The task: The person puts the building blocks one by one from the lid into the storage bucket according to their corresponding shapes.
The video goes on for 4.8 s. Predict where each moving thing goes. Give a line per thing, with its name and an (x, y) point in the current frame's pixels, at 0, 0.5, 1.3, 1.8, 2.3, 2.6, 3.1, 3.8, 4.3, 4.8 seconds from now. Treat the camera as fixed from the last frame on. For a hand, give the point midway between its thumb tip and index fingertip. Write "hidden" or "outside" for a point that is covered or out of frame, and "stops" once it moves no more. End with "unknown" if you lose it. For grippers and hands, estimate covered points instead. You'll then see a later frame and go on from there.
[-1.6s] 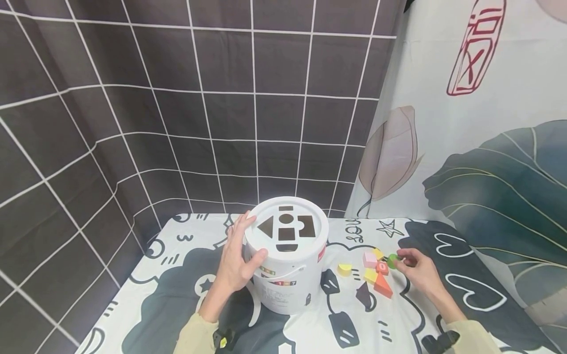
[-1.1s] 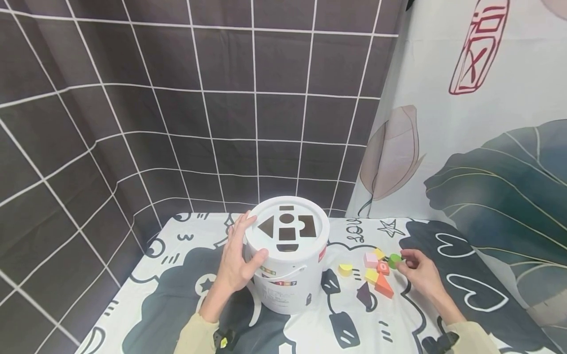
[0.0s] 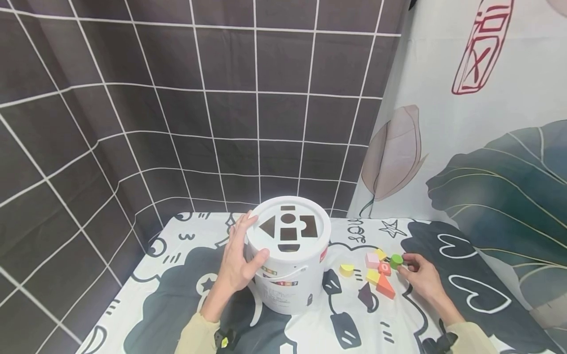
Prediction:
green cylinder block: (396, 262) (397, 261) (397, 261) (398, 262) (399, 261) (399, 260) (398, 257) (392, 251) (386, 245) (381, 239)
right hand: (409, 265) (408, 265) (406, 265) (407, 264) (410, 263) (410, 262) (408, 260) (402, 252) (394, 247) (390, 242)

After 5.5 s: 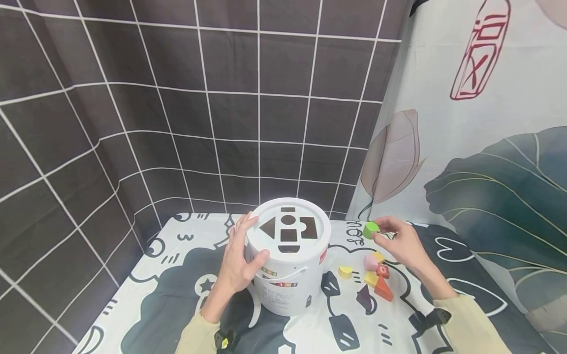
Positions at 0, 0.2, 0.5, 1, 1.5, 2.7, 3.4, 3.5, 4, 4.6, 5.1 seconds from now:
green cylinder block: (371, 230) (367, 227) (362, 219) (356, 214) (348, 211) (311, 206) (295, 210) (294, 209) (289, 214) hidden hidden
right hand: (380, 231) (375, 227) (370, 220) (364, 215) (356, 211) (317, 207) (300, 210) (299, 210) (295, 214) (308, 209) (346, 213)

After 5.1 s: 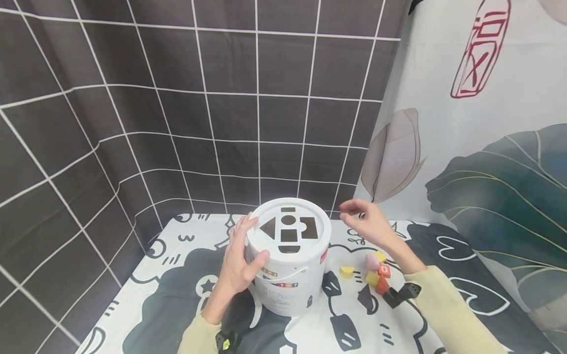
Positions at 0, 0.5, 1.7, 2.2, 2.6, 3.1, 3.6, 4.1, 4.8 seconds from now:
right hand: (346, 213) (363, 228) (391, 275) (392, 283) (382, 287) (375, 294) (371, 299) stops

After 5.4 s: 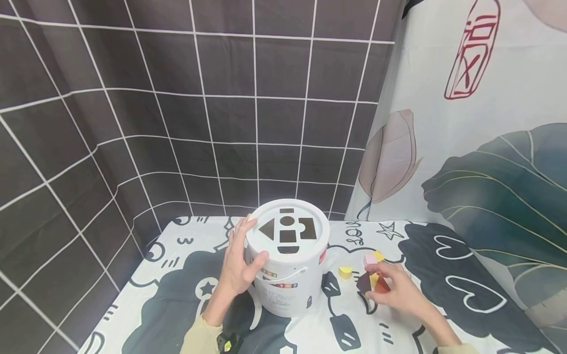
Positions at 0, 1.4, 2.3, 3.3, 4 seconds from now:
dark purple triangular block: (364, 284) (355, 247) (308, 219) (279, 222) (268, 224)
right hand: (370, 285) (363, 246) (317, 219) (284, 223) (274, 224)

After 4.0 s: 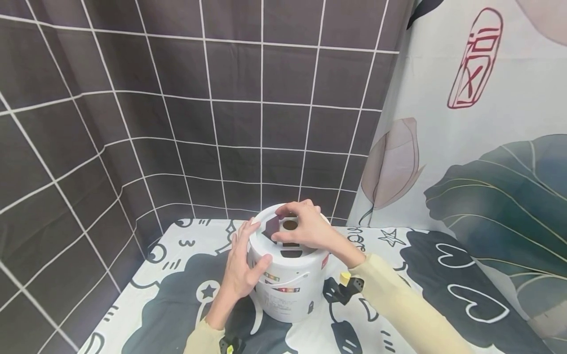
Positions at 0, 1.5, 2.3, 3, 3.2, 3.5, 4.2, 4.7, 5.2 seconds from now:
right hand: (277, 228) (362, 228) (388, 271) (392, 291) (391, 292) (391, 293) (389, 297) stops

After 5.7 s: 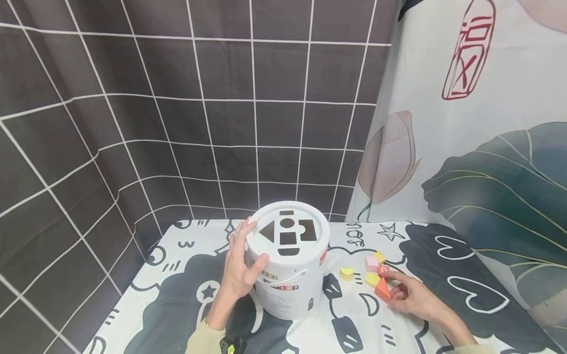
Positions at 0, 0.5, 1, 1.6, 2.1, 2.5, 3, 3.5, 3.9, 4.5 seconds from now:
orange triangular block: (382, 289) (381, 289) (380, 282) (379, 270) (371, 259) (363, 244) (352, 233) (337, 222) (322, 219) (308, 218)
right hand: (389, 294) (389, 292) (388, 284) (385, 272) (378, 260) (370, 246) (361, 235) (345, 224) (330, 220) (315, 220)

